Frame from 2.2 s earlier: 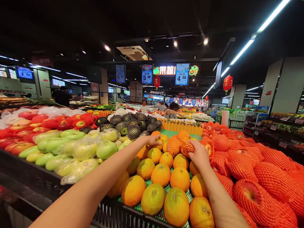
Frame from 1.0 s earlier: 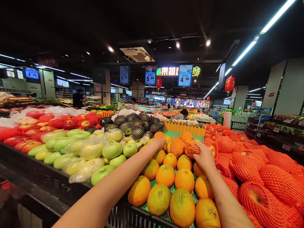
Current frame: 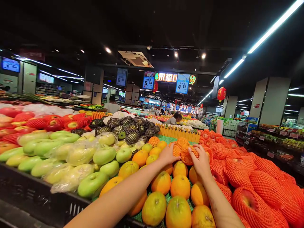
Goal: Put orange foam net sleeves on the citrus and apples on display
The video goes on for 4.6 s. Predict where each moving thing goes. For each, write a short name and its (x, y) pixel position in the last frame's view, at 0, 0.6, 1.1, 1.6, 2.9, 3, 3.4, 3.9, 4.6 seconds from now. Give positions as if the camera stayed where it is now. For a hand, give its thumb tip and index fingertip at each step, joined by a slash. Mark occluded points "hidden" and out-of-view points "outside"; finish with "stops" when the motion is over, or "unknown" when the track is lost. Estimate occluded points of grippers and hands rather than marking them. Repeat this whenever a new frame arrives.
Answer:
orange citrus fruit: (189, 156) (189, 155) (190, 154) (186, 151) (153, 139) (151, 138) (152, 143) (153, 143) (150, 144)
orange foam net sleeve: (189, 157) (185, 164) (191, 159) (186, 159) (193, 155) stops
left hand: (182, 158)/(176, 144) (182, 162)/(191, 144) (188, 157)/(191, 147) (180, 158)/(185, 142) unknown
right hand: (190, 148)/(189, 152) (184, 153)/(189, 144) (200, 144)/(189, 143) (190, 147)/(190, 146) (197, 148)/(197, 150) stops

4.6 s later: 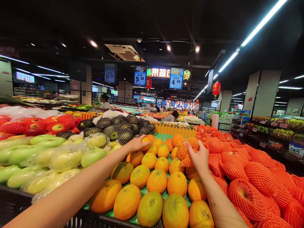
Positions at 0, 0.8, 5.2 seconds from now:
right hand: (190, 145)/(193, 148) (191, 144)/(194, 147) (184, 156)/(184, 158)

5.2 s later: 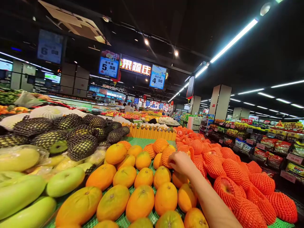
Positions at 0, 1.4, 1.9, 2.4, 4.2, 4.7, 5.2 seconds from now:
orange citrus fruit: (161, 146) (172, 143) (168, 153) (168, 151) (162, 148) (155, 147) (149, 146)
orange foam net sleeve: (161, 146) (171, 142) (168, 153) (165, 150) (169, 158) (168, 157) (197, 144)
right hand: (171, 162)/(171, 164) (171, 148)/(178, 139) (175, 146)/(166, 151) (167, 156)/(172, 145) (160, 166)/(166, 143) (174, 152)/(174, 150) (196, 145)/(198, 143)

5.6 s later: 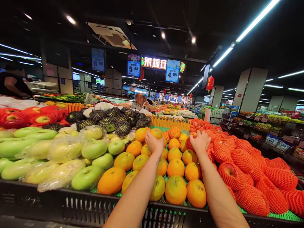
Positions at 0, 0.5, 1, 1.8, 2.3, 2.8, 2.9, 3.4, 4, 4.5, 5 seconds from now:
orange foam net sleeve: (194, 134) (192, 136) (195, 136) (191, 136) (191, 137) (191, 138) (191, 138) (190, 138) (190, 139) (187, 140) (186, 140)
left hand: (162, 138)/(150, 131) (164, 138)/(153, 132) (166, 138)/(153, 135) (164, 138)/(158, 130) (163, 137)/(158, 130) (164, 136)/(160, 131) (165, 139)/(159, 131) (165, 140)/(158, 131) (171, 132)/(166, 125) (159, 128)/(157, 122) (148, 136)/(141, 128)
right hand: (193, 135)/(196, 134) (189, 142)/(198, 134) (197, 139)/(202, 133) (193, 139)/(191, 133) (191, 140)/(190, 135) (192, 143)/(192, 135) (192, 143)/(192, 136) (192, 142)/(192, 135) (191, 142)/(192, 136) (189, 143)/(191, 137) (188, 144)/(190, 137)

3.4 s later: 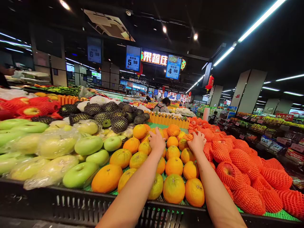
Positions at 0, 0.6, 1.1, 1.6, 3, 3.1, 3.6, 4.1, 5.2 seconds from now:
orange foam net sleeve: (190, 137) (189, 137) (186, 138) (185, 139) (194, 130) (193, 131) hidden hidden hidden
yellow-orange citrus fruit: (173, 130) (173, 130) (173, 130) (173, 130) (177, 133) (177, 132) (179, 133) stops
orange foam net sleeve: (173, 130) (173, 130) (173, 130) (173, 130) (177, 133) (177, 132) (179, 133) (179, 135) (183, 133)
left hand: (163, 138)/(157, 129) (171, 129)/(166, 122) (158, 125)/(156, 119) (146, 133)/(139, 125) (177, 135)/(175, 124) (176, 136)/(177, 122) (186, 137)/(173, 127) (175, 127)/(175, 127) (179, 139)/(178, 127)
right hand: (191, 141)/(191, 134) (191, 140)/(191, 134) (187, 142)/(190, 135) (187, 142)/(190, 136) (193, 129)/(193, 134) (192, 130)/(193, 132) (178, 144)/(182, 127) (178, 141)/(184, 127) (185, 136)/(186, 130)

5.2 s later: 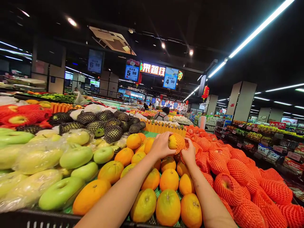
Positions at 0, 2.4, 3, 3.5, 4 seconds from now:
orange foam net sleeve: (179, 143) (181, 153) (184, 147) hidden hidden
left hand: (174, 149)/(173, 136) (177, 150)/(173, 136) (171, 147)/(180, 132) (182, 151)/(173, 127) (178, 149)/(175, 134)
right hand: (181, 146)/(182, 140) (183, 140)/(181, 142) (183, 149)/(183, 140) (175, 152)/(179, 138) (178, 148)/(182, 137)

